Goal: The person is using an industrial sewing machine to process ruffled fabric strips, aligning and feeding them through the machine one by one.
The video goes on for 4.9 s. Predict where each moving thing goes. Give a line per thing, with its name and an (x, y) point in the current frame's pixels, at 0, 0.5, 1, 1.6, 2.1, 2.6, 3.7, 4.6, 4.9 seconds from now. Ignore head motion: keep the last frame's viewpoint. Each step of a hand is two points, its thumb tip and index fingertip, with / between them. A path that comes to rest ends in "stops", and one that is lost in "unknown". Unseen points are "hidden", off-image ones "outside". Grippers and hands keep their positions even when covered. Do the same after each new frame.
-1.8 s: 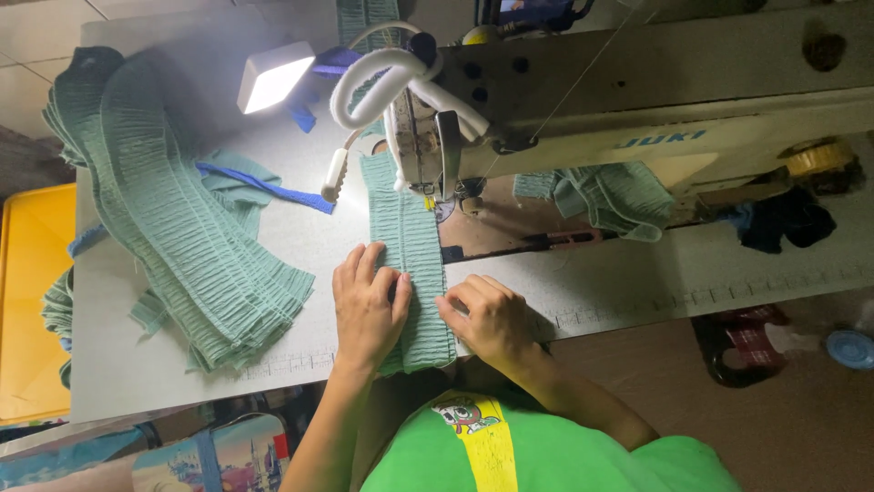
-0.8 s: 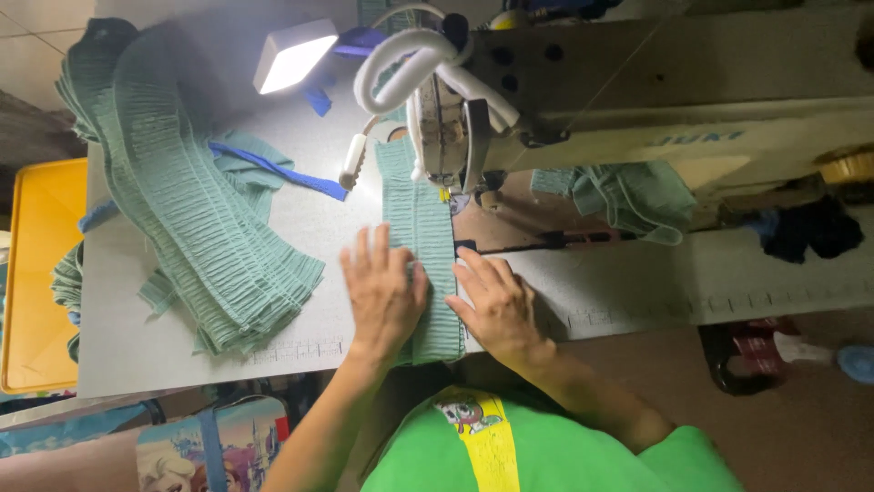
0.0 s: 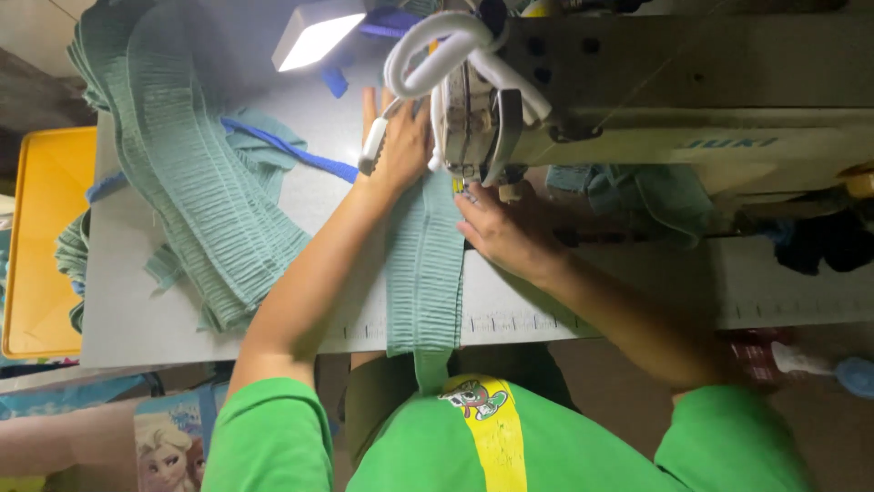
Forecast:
left hand: (435, 129)/(442, 94) (451, 293)/(444, 301) (374, 411)/(378, 388) (447, 410)/(465, 391) (425, 410)/(429, 384) (435, 398)/(431, 365) (410, 375)/(413, 362) (430, 358)/(432, 347) (458, 325)/(464, 313)
right hand: (461, 223)/(461, 199) (482, 296)/(479, 292) (435, 362)/(429, 333) (455, 407)/(453, 402) (427, 407)/(445, 402) (430, 403)/(435, 395) (441, 437)/(451, 414) (447, 378)/(449, 372) (472, 336)/(463, 334)

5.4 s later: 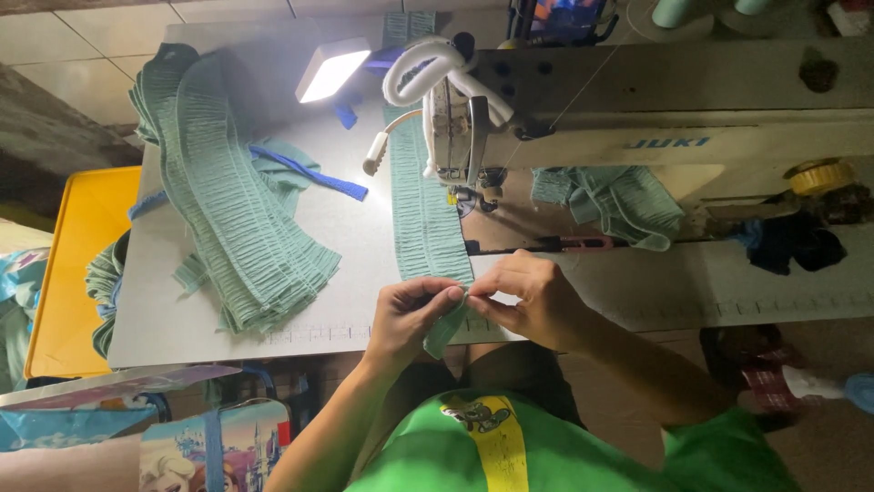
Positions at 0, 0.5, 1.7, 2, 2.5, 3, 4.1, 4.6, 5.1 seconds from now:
left hand: (467, 290)/(468, 286) (467, 308)/(469, 293) (459, 342)/(459, 326) (449, 351)/(452, 320) (435, 365)/(436, 363) (337, 388)/(343, 387) (325, 287)/(329, 281) (442, 368)/(451, 359) (441, 273)/(442, 270)
right hand: (470, 300)/(461, 297) (470, 301)/(468, 299) (467, 328)/(472, 325) (466, 332)/(470, 325) (455, 357)/(460, 346) (470, 326)/(476, 323) (426, 248)/(420, 241) (462, 283)/(461, 281) (474, 290)/(458, 280)

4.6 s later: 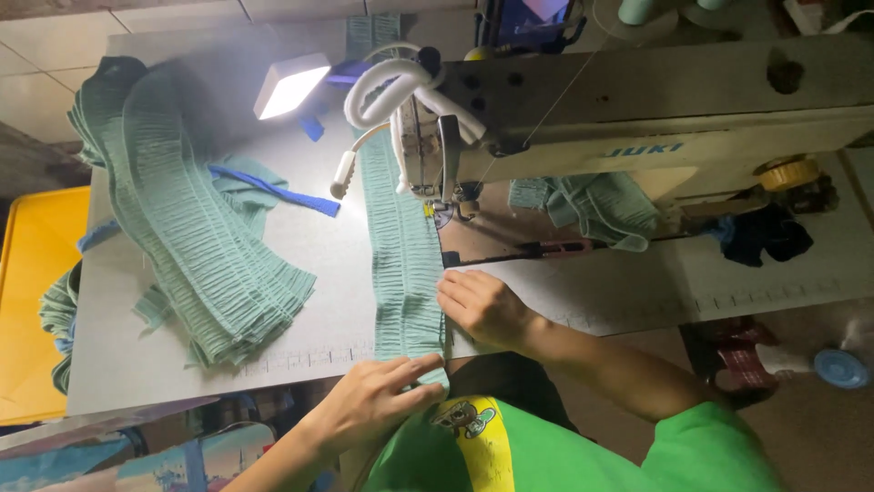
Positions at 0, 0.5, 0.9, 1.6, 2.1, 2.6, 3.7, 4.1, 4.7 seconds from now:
teal ruffled fabric strip: (406, 253) (403, 234) (402, 256) (398, 231) (401, 232) (399, 215) (401, 234) (400, 231) (388, 188)
left hand: (425, 391)/(433, 382) (419, 290)/(419, 286) (439, 409)/(419, 413) (423, 299)/(420, 291) (421, 294)/(417, 288) (423, 268)/(415, 268) (435, 338)/(440, 333) (429, 307)/(430, 296) (429, 258)/(425, 232)
right hand: (440, 299)/(439, 297) (453, 305)/(437, 296) (432, 312)/(434, 298) (439, 336)/(431, 292) (440, 343)/(434, 295) (441, 328)/(429, 281) (425, 289)/(424, 262) (435, 335)/(435, 333) (440, 304)/(432, 291)

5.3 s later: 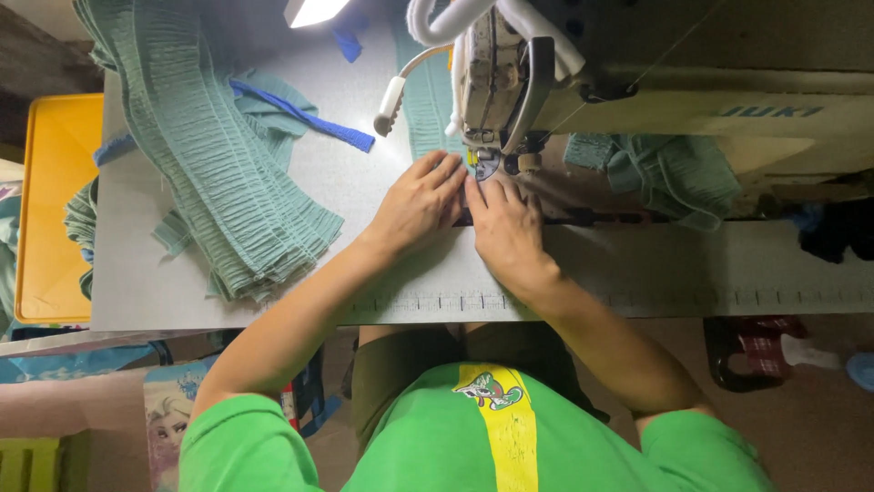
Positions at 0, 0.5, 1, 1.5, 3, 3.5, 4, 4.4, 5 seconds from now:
teal ruffled fabric strip: (209, 148) (209, 148) (231, 157) (232, 153) (419, 250) (435, 253) (436, 248) (442, 255) (442, 256)
left hand: (460, 199)/(467, 170) (352, 208)/(352, 205) (259, 246)/(260, 250) (222, 261)/(243, 246) (420, 158)/(427, 153) (454, 218)/(454, 199) (453, 222)/(465, 218) (458, 199)/(487, 180) (483, 203)/(466, 203)
right hand: (482, 208)/(469, 179) (445, 253)/(436, 234) (354, 290)/(332, 278) (327, 268)/(314, 257) (465, 392)/(459, 384) (463, 324)/(465, 309) (465, 315)/(466, 300) (470, 322)/(469, 302) (472, 322)/(471, 305)

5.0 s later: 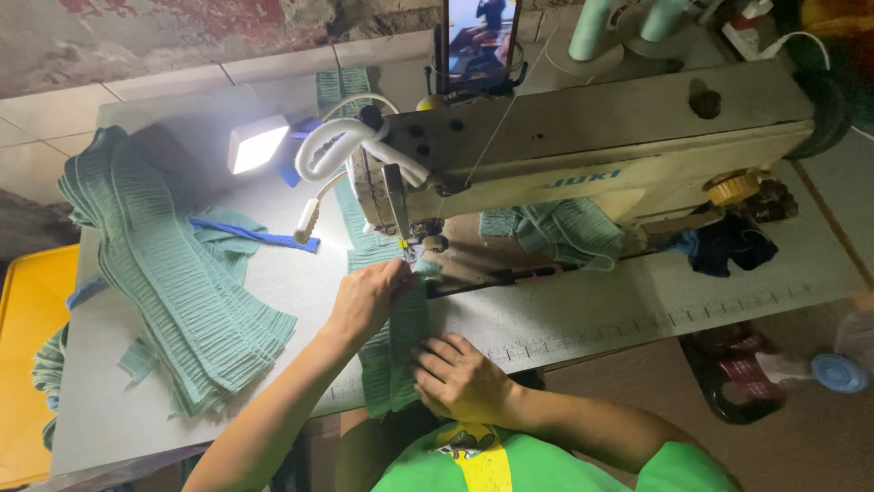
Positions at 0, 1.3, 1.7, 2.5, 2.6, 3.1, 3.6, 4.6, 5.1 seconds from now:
teal ruffled fabric strip: (392, 332) (383, 329) (384, 337) (387, 342) (385, 341) (390, 354) (393, 348) (392, 334) (389, 324)
left hand: (413, 278)/(399, 281) (373, 279)/(372, 272) (373, 269)/(374, 267) (386, 281)/(384, 281) (386, 279)/(385, 276) (389, 275)/(386, 276) (388, 267)/(386, 270) (390, 252)/(375, 261) (391, 242)/(380, 212)
right hand: (415, 386)/(413, 370) (393, 300)/(395, 300) (378, 317)/(398, 268) (391, 296)/(390, 292) (387, 304)/(387, 300) (386, 435)/(398, 450) (395, 437)/(389, 442) (411, 439)/(422, 429) (400, 313)/(396, 272)

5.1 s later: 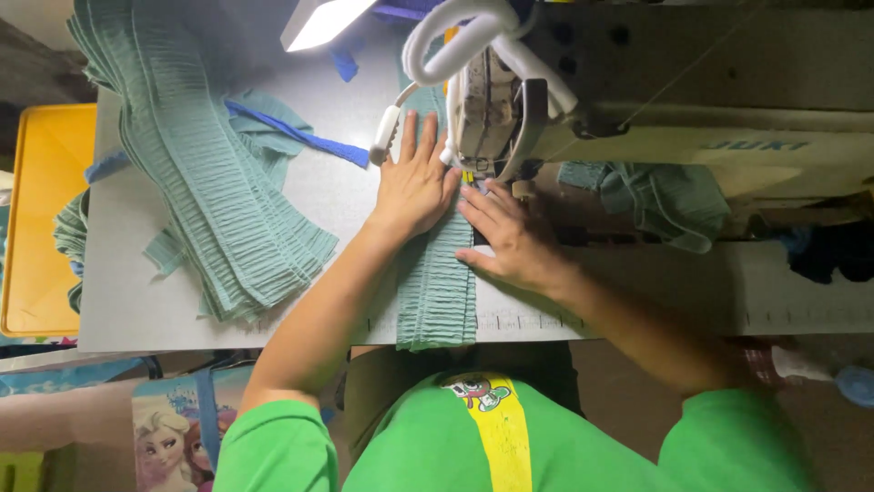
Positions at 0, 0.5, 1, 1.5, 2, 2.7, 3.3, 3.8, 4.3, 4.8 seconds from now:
left hand: (457, 169)/(449, 130) (457, 153)/(443, 108) (431, 183)/(415, 186) (431, 183)/(425, 181) (440, 189)/(426, 189) (445, 195)/(423, 200) stops
right hand: (455, 253)/(458, 207) (461, 246)/(464, 199) (466, 251)/(475, 224) (466, 253)/(481, 247) (472, 250)/(480, 254) (510, 223)/(473, 227) (481, 241)/(481, 240) (463, 261)/(485, 249) (464, 273)/(483, 272) (455, 278)/(470, 281)

